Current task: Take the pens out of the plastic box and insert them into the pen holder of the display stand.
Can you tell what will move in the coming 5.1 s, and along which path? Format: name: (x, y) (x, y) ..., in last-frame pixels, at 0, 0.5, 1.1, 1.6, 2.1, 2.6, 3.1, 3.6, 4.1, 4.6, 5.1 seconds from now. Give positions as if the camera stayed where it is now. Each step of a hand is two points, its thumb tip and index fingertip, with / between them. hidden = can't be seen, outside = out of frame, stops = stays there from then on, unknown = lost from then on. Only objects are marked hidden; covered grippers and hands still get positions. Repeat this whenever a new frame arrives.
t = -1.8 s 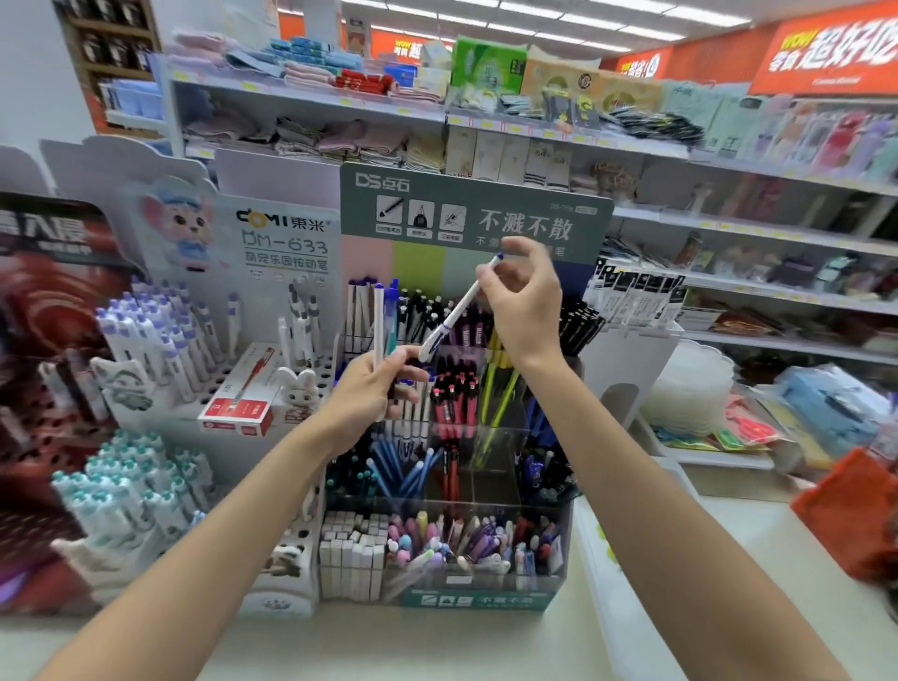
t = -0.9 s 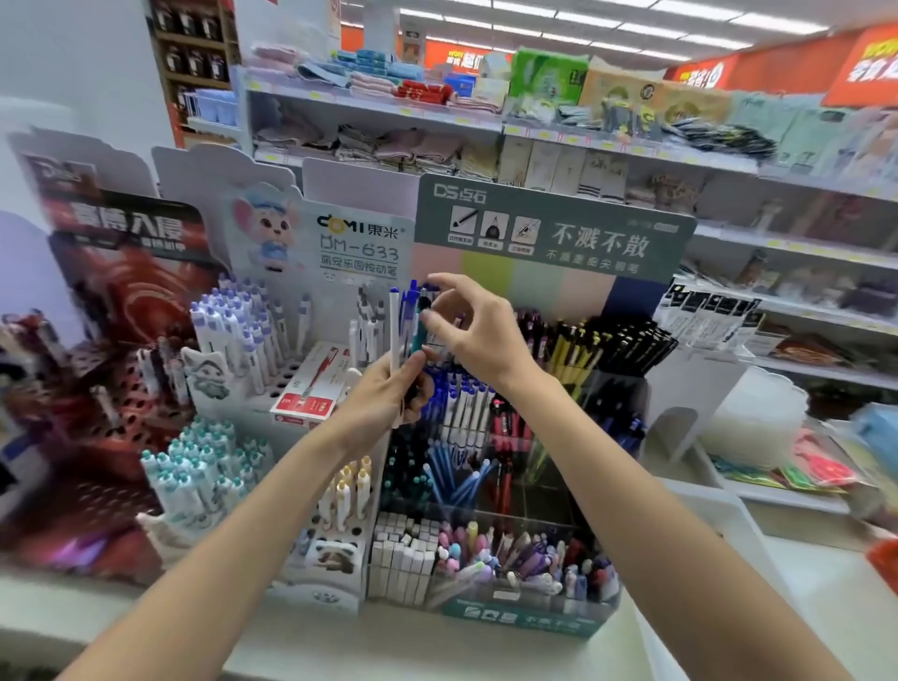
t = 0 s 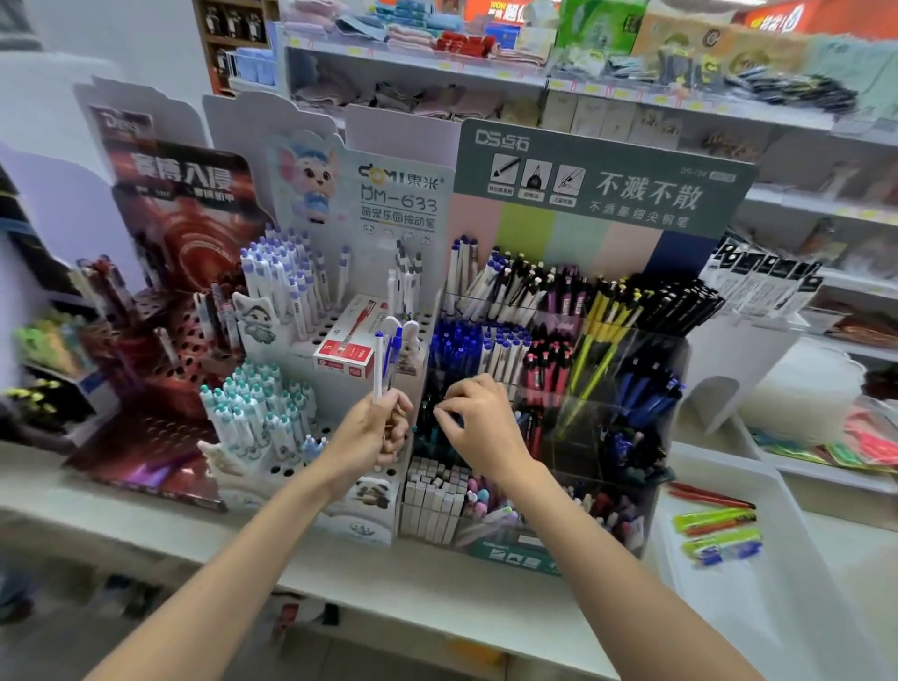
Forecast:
clear pen with blue cap: (390, 365) (471, 305) (464, 283) (455, 314) (447, 322) hidden hidden hidden hidden hidden hidden
white pen with blue tip: (377, 374) (435, 327) (399, 328) (401, 336) (399, 337) (406, 346) (473, 268) (501, 231) hidden hidden hidden
lime green pen: (713, 518) (713, 518) (713, 518) (713, 518) (713, 518) (713, 518) (713, 518) (713, 518) (713, 518) (713, 518) (739, 516)
red pen: (716, 528) (716, 528) (716, 528) (716, 528) (716, 528) (716, 528) (716, 528) (716, 528) (716, 528) (716, 528) (738, 527)
lime green pen: (720, 539) (720, 539) (720, 539) (720, 539) (720, 539) (720, 539) (720, 539) (720, 539) (720, 539) (720, 539) (738, 535)
left hand: (401, 393)/(412, 418) (453, 337)/(474, 357) (415, 338)/(437, 361) (397, 336)/(429, 368) (394, 335)/(428, 366) (404, 346)/(432, 374) (448, 314)/(470, 335) (440, 343)/(449, 357) (452, 349)/(460, 362) (721, 470)/(719, 482) (759, 560)/(709, 488)
right hand: (438, 409)/(437, 406) (483, 288)/(490, 255) (477, 262)/(479, 234) (463, 302)/(460, 284) (450, 292)/(447, 294) (457, 321)/(449, 314) (491, 240)/(497, 219) (524, 210)/(531, 190) (515, 263)/(516, 242) (809, 502)/(804, 495) (797, 593)/(812, 554)

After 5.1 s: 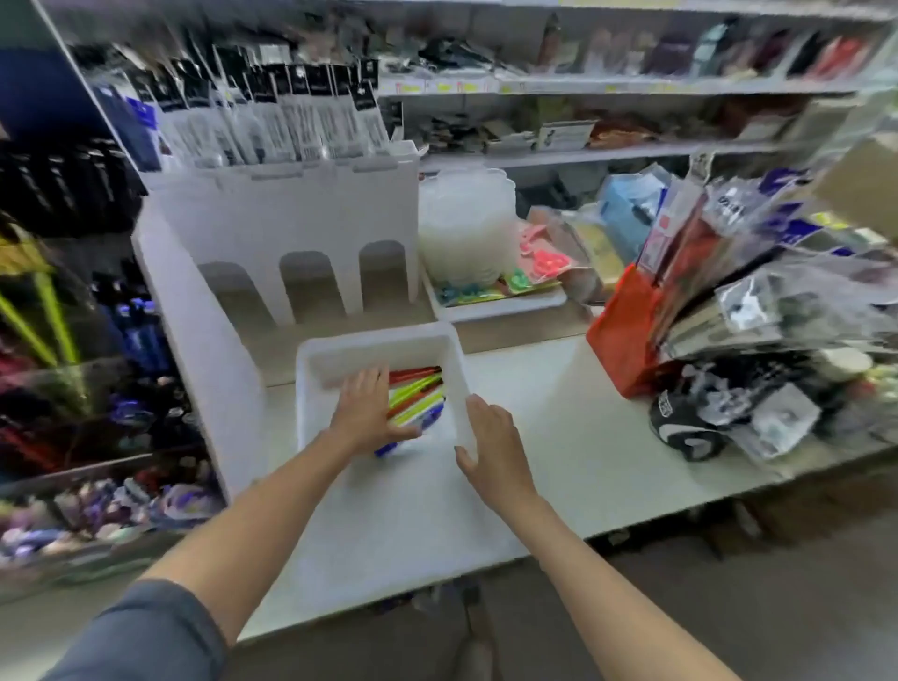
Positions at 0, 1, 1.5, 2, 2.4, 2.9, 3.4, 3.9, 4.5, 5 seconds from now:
red pen: (411, 376) (348, 349) (298, 326) (6, 377) (23, 437) hidden hidden hidden hidden hidden
lime green pen: (413, 389) (403, 382) (257, 323) outside outside (6, 283) (44, 309) (60, 321) (78, 335) (78, 335)
red pen: (414, 400) hidden hidden hidden outside outside outside outside hidden hidden
clear pen with blue cap: (418, 427) (324, 401) (243, 378) outside outside outside outside outside outside outside
red pen with black cap: hidden hidden (230, 312) hidden hidden hidden hidden outside outside outside
white pen with blue tip: (420, 416) (407, 392) (235, 342) outside outside outside outside outside outside outside
lime green pen: (417, 407) (403, 377) (215, 323) outside outside outside outside outside outside outside
lime green pen: hidden hidden (216, 350) outside outside outside outside outside outside outside
left hand: (426, 428)/(387, 370) (390, 417)/(385, 417) (266, 378)/(277, 380) outside outside outside outside outside outside outside
right hand: (453, 448)/(467, 403) (468, 444)/(473, 399) (282, 334)/(312, 266) outside outside outside outside outside outside outside

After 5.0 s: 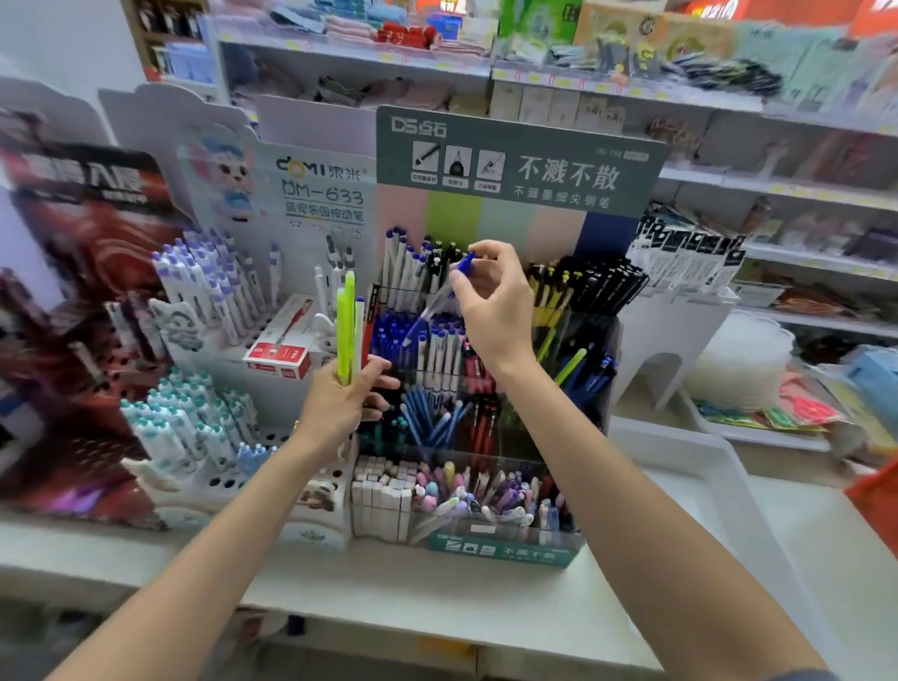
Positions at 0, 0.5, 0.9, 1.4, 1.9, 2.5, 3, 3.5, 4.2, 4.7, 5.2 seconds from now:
clear pen with blue cap: (439, 298) (394, 300) (397, 307) (417, 301) (425, 325) (420, 303) (436, 253) (424, 287) (411, 315) (420, 319) (411, 333)
red pen with black cap: (369, 327) (346, 334) (349, 333) (352, 336) (347, 336) (339, 330) (352, 333) (353, 338) (349, 335) (350, 338) (362, 332)
white pen with blue tip: (358, 340) (337, 344) (339, 347) (342, 348) (338, 346) (330, 342) (343, 343) (345, 349) (342, 346) (341, 350) (352, 346)
lime green pen: (349, 324) (327, 329) (330, 330) (333, 333) (328, 334) (320, 327) (334, 330) (335, 334) (331, 332) (332, 335) (343, 329)
lime green pen: (342, 337) (321, 342) (323, 343) (325, 345) (321, 346) (313, 342) (326, 341) (327, 346) (324, 343) (325, 346) (335, 341)
left hand: (381, 359)/(388, 368) (359, 362)/(368, 373) (359, 363)/(368, 373) (361, 365)/(368, 373) (357, 366)/(365, 375) (352, 361)/(360, 369) (365, 362)/(372, 370) (364, 366)/(372, 375) (361, 366)/(368, 374) (361, 369)/(370, 374) (372, 362)/(379, 369)
right hand: (460, 274)/(472, 254) (393, 290)/(399, 270) (400, 297)/(402, 292) (394, 327)/(400, 304) (392, 332)/(392, 328) (376, 307)/(377, 303) (430, 238)/(419, 231) (431, 263)/(426, 264) (410, 298)/(415, 294) (419, 310)/(420, 312) (406, 320)/(404, 320)

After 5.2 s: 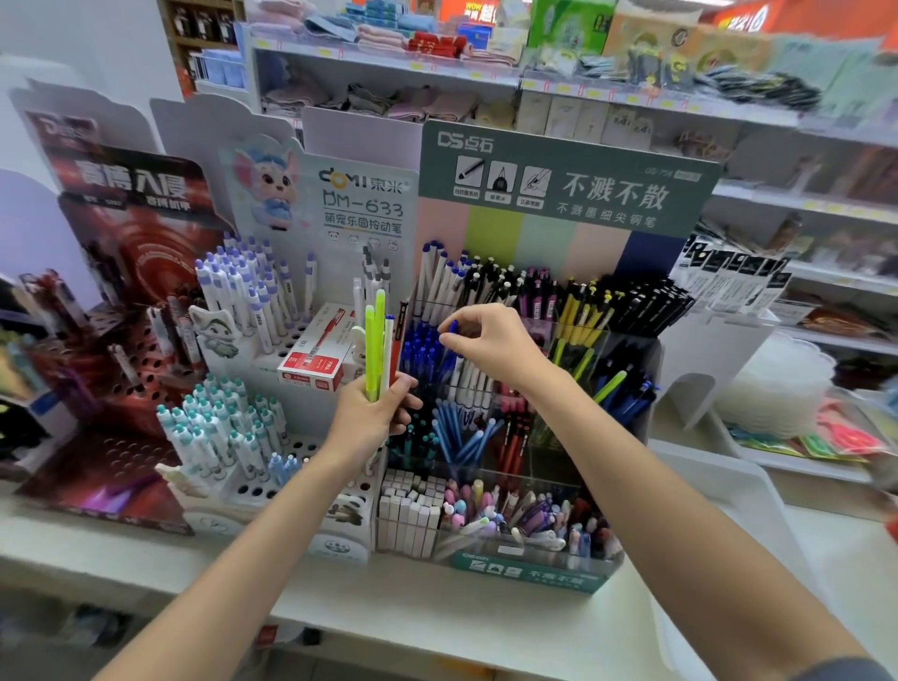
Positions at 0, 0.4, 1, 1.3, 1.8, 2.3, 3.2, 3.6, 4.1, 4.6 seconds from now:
red pen with black cap: (397, 345) (398, 345) (396, 352) (473, 368) (536, 435) hidden hidden hidden hidden hidden
white pen with blue tip: (387, 359) (388, 357) (386, 365) (462, 375) (484, 411) (513, 398) (498, 356) (490, 348) (490, 358) (475, 355)
lime green pen: (379, 343) (381, 341) (377, 349) (458, 356) (471, 387) (499, 382) (440, 360) (447, 358) (438, 358) (422, 358)
lime green pen: (370, 354) (372, 353) (369, 360) (447, 367) (462, 398) (489, 394) (430, 371) (436, 368) (428, 368) (412, 369)
left hand: (407, 377)/(413, 383) (408, 376)/(413, 383) (406, 384)/(411, 390) (483, 397)/(482, 408) (483, 419)/(491, 448) (508, 414)/(520, 441) (453, 389)/(469, 405) (457, 386)/(473, 405) (450, 387)/(467, 407) (436, 386)/(454, 405)
right hand: (442, 335)/(439, 334) (438, 335)/(442, 323) (436, 345)/(439, 323) (475, 353)/(479, 317) (533, 420)/(548, 392) (512, 390)/(519, 348) (502, 343)/(514, 321) (490, 327)/(495, 310) (494, 321)/(495, 323) (463, 359)/(465, 327)

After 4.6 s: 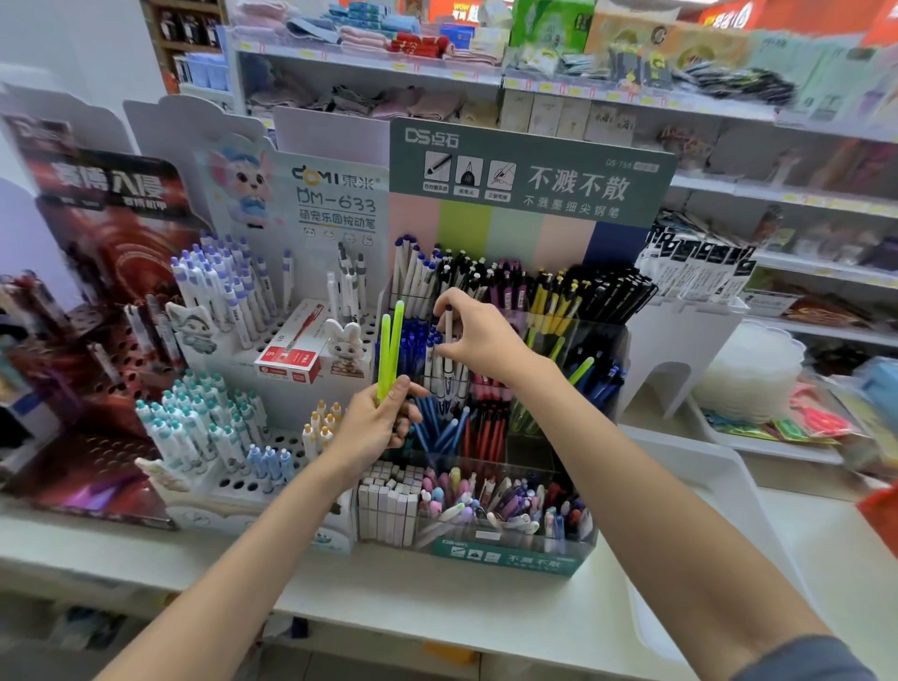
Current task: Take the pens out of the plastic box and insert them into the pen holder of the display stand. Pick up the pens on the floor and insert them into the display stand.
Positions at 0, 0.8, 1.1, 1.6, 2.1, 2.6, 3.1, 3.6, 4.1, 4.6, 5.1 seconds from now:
white pen with blue tip: (448, 345) (465, 326) (463, 341) (463, 327) (441, 222) hidden hidden hidden hidden hidden hidden
lime green pen: (394, 348) (396, 351) (399, 351) (389, 344) (369, 293) (384, 294) (607, 319) (561, 373) (553, 384) stops
lime green pen: (384, 359) (386, 360) (390, 360) (378, 354) (359, 304) (373, 304) (535, 345) (531, 353) (590, 340) (564, 397) (558, 423)
left hand: (407, 376)/(427, 394) (407, 378)/(427, 396) (412, 377)/(431, 394) (402, 371)/(422, 389) (383, 320)/(405, 342) (397, 320)/(417, 343) (522, 359)/(543, 381) (524, 377)/(535, 377) (510, 385)/(519, 383) (482, 420)/(477, 426) (354, 672)/outside
right hand: (436, 349)/(438, 318) (458, 314)/(455, 291) (465, 309)/(463, 280) (467, 299)/(470, 279) (464, 180)/(480, 172) (428, 242)/(423, 217) (642, 291)/(658, 270) (566, 342)/(570, 313) (598, 318)/(623, 302) (557, 397)/(559, 379) (452, 680)/(452, 660)

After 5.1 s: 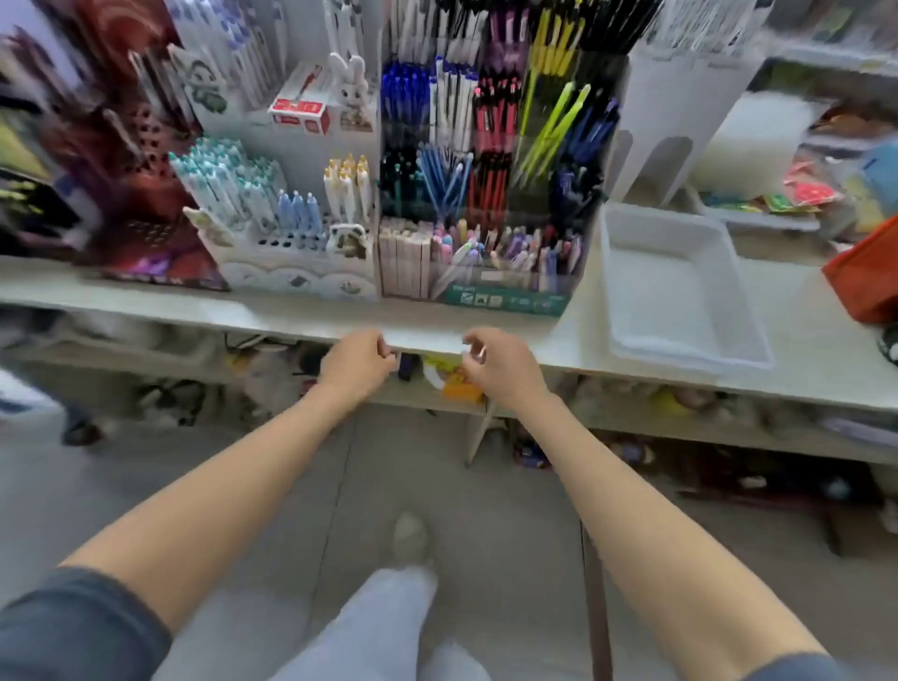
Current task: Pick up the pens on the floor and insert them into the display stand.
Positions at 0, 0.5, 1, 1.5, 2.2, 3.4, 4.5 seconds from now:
black pen: hidden (420, 408) (420, 408) (418, 407) (402, 426) (555, 148) (612, 13)
left hand: (391, 354)/(385, 360) (364, 448)/(359, 448) (392, 429)/(389, 430) (390, 422)/(387, 423) (409, 429)/(408, 430) (536, 203)/(530, 189) (551, 58)/(551, 40)
right hand: (464, 352)/(464, 345) (431, 466)/(429, 464) (438, 442)/(437, 440) (428, 423)/(431, 408) (414, 444)/(412, 443) (564, 135)/(573, 98) (626, 6)/outside

